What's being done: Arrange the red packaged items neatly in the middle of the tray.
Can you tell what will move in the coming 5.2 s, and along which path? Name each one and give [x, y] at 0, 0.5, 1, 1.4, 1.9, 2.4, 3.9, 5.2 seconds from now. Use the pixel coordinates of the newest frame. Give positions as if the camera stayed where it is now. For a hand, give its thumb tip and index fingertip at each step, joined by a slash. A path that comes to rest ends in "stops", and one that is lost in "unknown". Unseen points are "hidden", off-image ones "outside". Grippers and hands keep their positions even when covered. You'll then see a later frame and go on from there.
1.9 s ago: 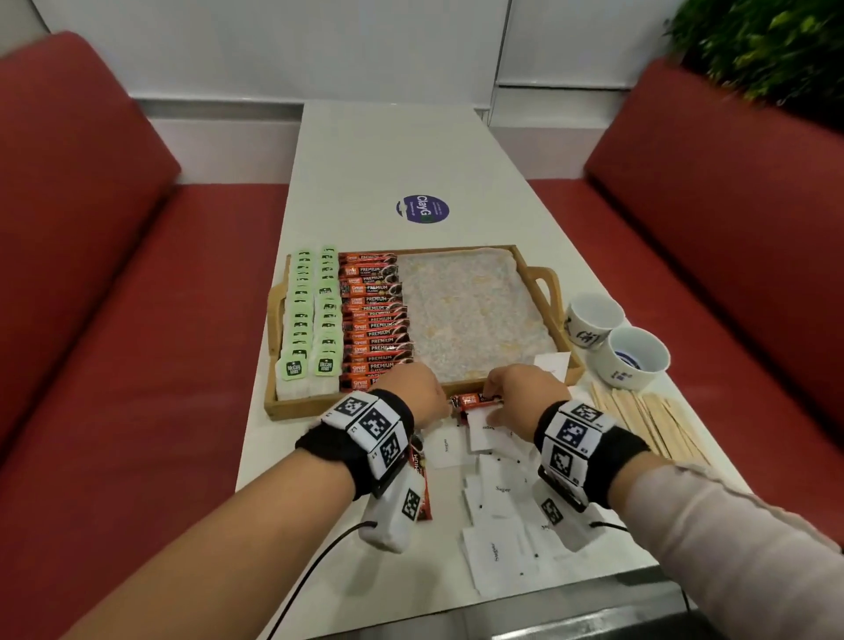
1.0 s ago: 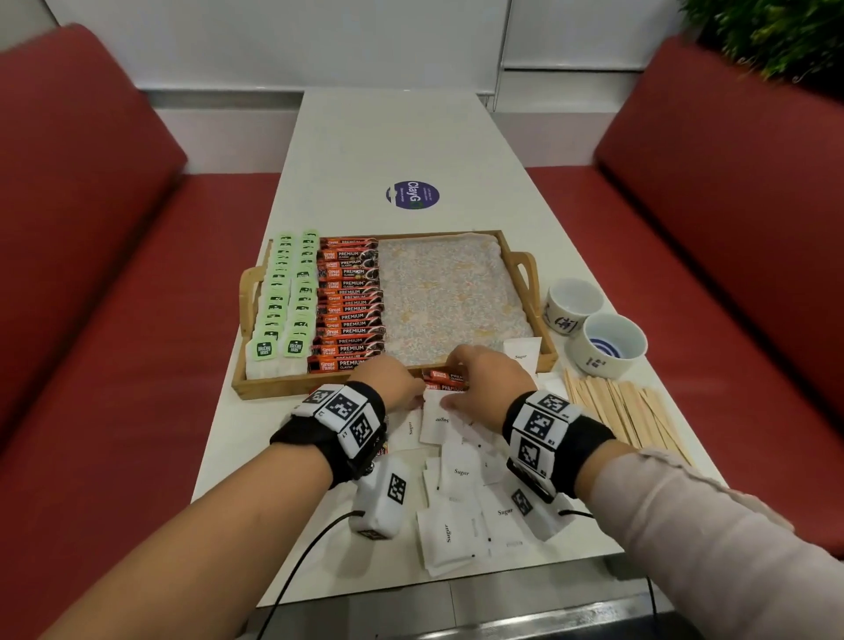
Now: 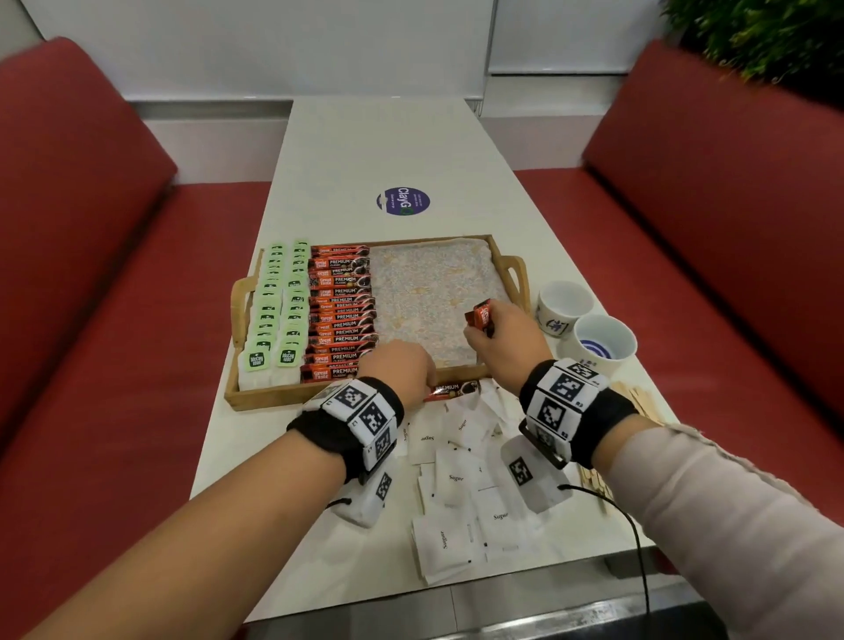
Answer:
bunch of red coffee sachets: [479, 317] [479, 322] [468, 329] [439, 327] [361, 379] [304, 397] [275, 427] [247, 426]
red coffee sachet: hidden [334, 401] [334, 401] [334, 401] hidden hidden hidden [251, 422]
left hand: [424, 381]/[436, 382] [416, 383]/[424, 384] [420, 388]/[425, 385] [402, 354]/[397, 364] [362, 335]/[395, 357] [312, 354]/[338, 372] [290, 386]/[308, 403] [290, 391]/[288, 396]
right hand: [466, 327]/[477, 333] [465, 331]/[477, 336] [451, 333]/[456, 326] [420, 335]/[417, 326] [368, 379]/[338, 369] [298, 415]/[294, 388] [279, 419]/[260, 410] [345, 412]/[343, 403]

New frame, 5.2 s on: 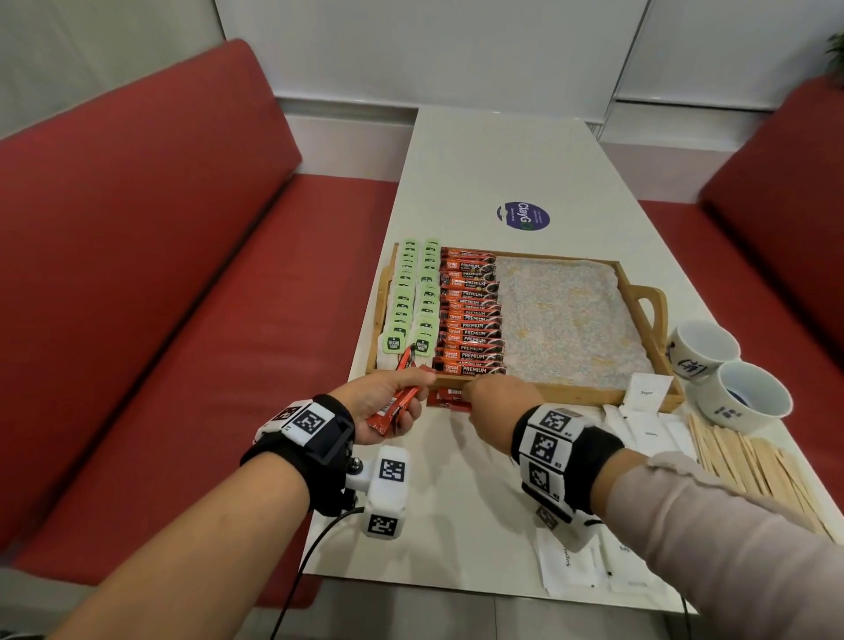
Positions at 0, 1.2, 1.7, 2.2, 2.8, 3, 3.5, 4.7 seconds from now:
bunch of red coffee sachets: [394, 402] [401, 382] [421, 365] [414, 359] [404, 356] [399, 347] [400, 302] [408, 261]
red coffee sachet: [448, 399] [457, 400] [461, 372] [461, 343] [451, 341] [452, 333] [473, 290] hidden
left hand: [436, 379]/[432, 382] [438, 358]/[433, 362] [455, 328]/[449, 334] [432, 323]/[434, 326] [436, 333]/[431, 322] [429, 322]/[425, 313] [423, 269]/[417, 268] [425, 236]/[425, 243]
right hand: [474, 409]/[468, 400] [472, 414]/[474, 411] [439, 378]/[455, 382] [461, 355]/[466, 346] [457, 342]/[450, 335] [464, 336]/[463, 337] [498, 292]/[498, 290] [417, 284]/[433, 262]

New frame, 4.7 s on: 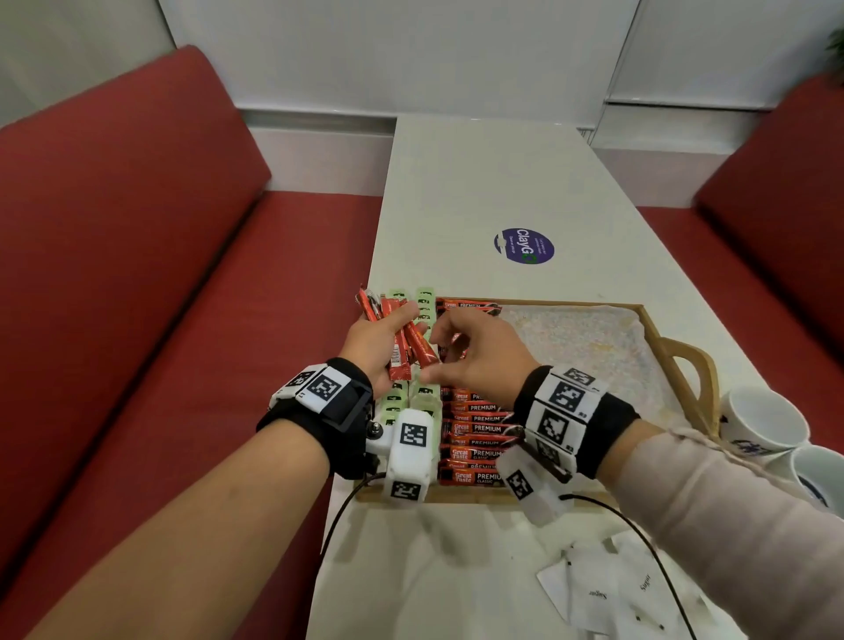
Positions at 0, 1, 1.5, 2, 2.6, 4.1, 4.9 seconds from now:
bunch of red coffee sachets: [400, 340] [398, 345] [396, 351] [402, 349] [412, 364] [401, 366] [410, 368]
red coffee sachet: [419, 343] [467, 328] stops
left hand: [419, 305]/[418, 308] [420, 317]/[409, 317] [420, 318]/[408, 317] [418, 316]/[421, 321] [437, 332]/[447, 329] [434, 343]/[424, 336] [431, 326]/[433, 342]
right hand: [413, 376]/[433, 345] [498, 329]/[496, 332] [501, 361]/[501, 360] [486, 339]/[491, 339] [444, 361]/[448, 367] [507, 373]/[507, 371] [416, 413]/[430, 389]

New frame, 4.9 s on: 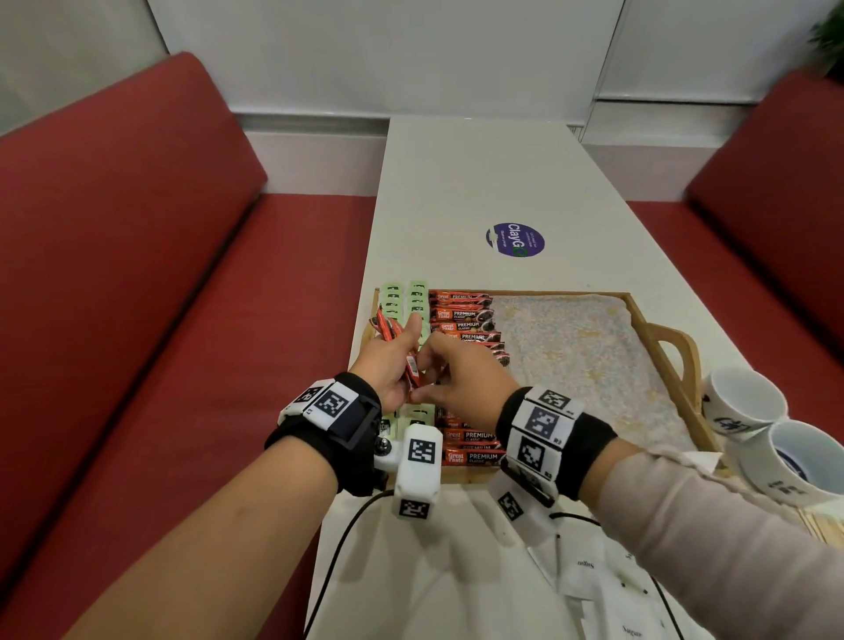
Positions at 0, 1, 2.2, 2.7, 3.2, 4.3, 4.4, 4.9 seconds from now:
bunch of red coffee sachets: [402, 354] [420, 356] [427, 342] [413, 328] [405, 358] [416, 328] [417, 333] [433, 347]
left hand: [422, 314]/[424, 329] [437, 325]/[447, 343] [446, 366]/[438, 358] [434, 347]/[428, 343] [420, 328]/[417, 335] [444, 331]/[442, 335] [445, 339]/[444, 342] [449, 366]/[446, 363]
right hand: [409, 397]/[422, 373] [449, 362]/[440, 365] [459, 337]/[466, 301] [493, 368]/[491, 367] [458, 360]/[474, 351] [454, 347]/[469, 358] [465, 336]/[469, 341] [482, 364]/[483, 356]

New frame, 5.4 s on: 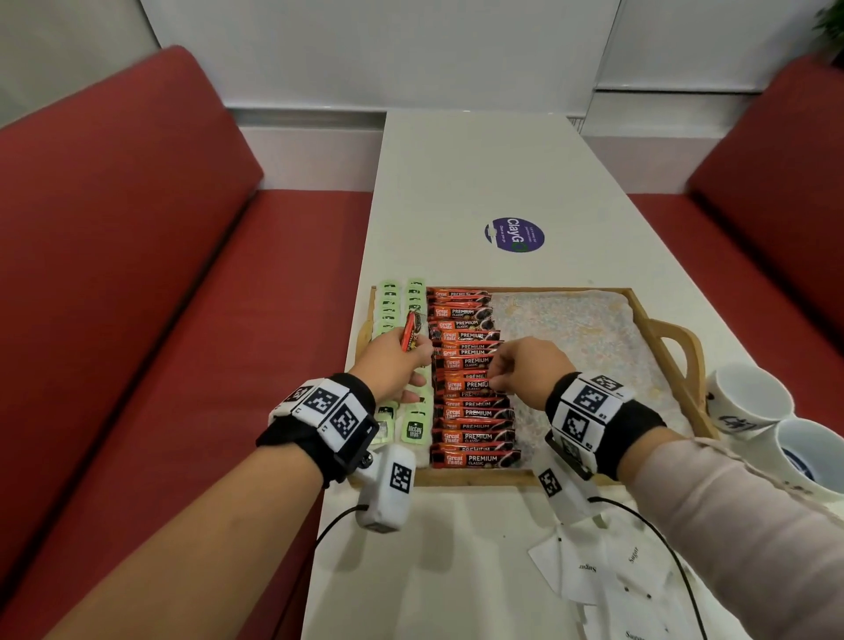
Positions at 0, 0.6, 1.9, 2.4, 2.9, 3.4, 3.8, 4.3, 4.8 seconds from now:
bunch of red coffee sachets: [409, 334] [418, 355] [406, 340] [430, 368] [467, 389] [476, 420] [478, 426] hidden hidden
left hand: [432, 340]/[433, 342] [434, 366]/[457, 346] [427, 347]/[435, 344] [419, 312]/[446, 372] [451, 384]/[444, 389] [451, 423]/[448, 412] [455, 416]/[447, 398] [494, 474]/[487, 461] [552, 583]/[539, 550]
right hand: [492, 383]/[491, 381] [465, 337]/[466, 330] [507, 392]/[509, 397] [479, 360]/[479, 338] [489, 382]/[487, 380] [503, 416]/[504, 413] [503, 405]/[513, 398] [547, 466]/[560, 471] [703, 618]/[707, 579]

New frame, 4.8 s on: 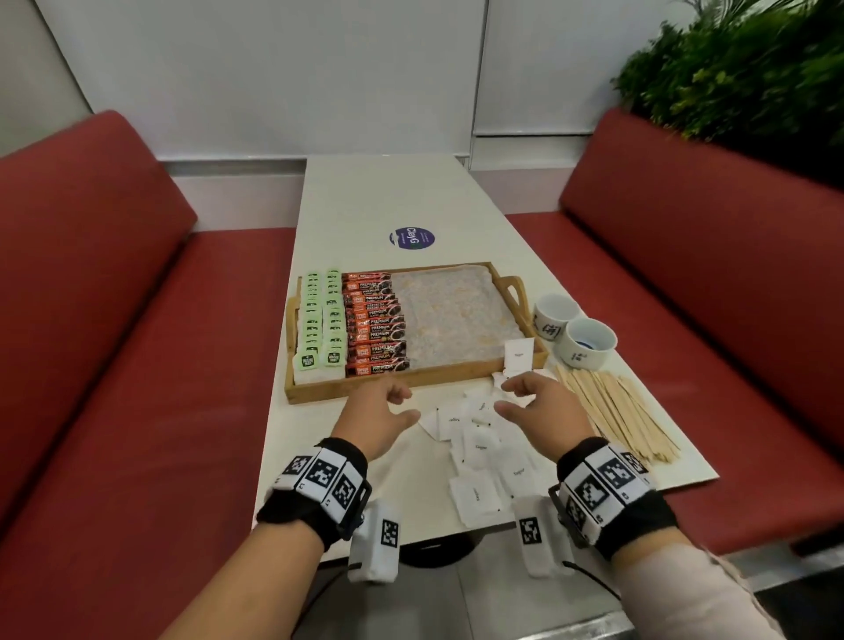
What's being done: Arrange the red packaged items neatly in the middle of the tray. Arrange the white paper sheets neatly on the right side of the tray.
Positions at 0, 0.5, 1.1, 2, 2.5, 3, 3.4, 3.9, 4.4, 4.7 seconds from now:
bunch of white paper packets: [462, 425] [468, 442] [464, 445] [460, 436] [450, 424] [438, 425] [435, 421] [423, 425] [422, 437] [421, 437]
bunch of white paper packets: [498, 478] [499, 461] [490, 456] [485, 451] [475, 450] [473, 450] [477, 449] [471, 446] [487, 436] [486, 416]
left hand: [418, 409]/[411, 395] [477, 476]/[425, 440] [489, 506]/[443, 493] [479, 465]/[440, 450] [472, 446]/[436, 443] [464, 446]/[440, 441] [461, 445]/[439, 438] [448, 440]/[424, 435] [435, 445]/[412, 439] [435, 450]/[431, 436]
right hand: [496, 400]/[502, 386] [522, 474]/[536, 421] [511, 482]/[527, 426] [504, 463]/[522, 437] [499, 452]/[505, 446] [490, 460]/[497, 444] [495, 508]/[502, 447] [482, 488]/[497, 445] [493, 451]/[512, 429] [497, 430]/[512, 410]

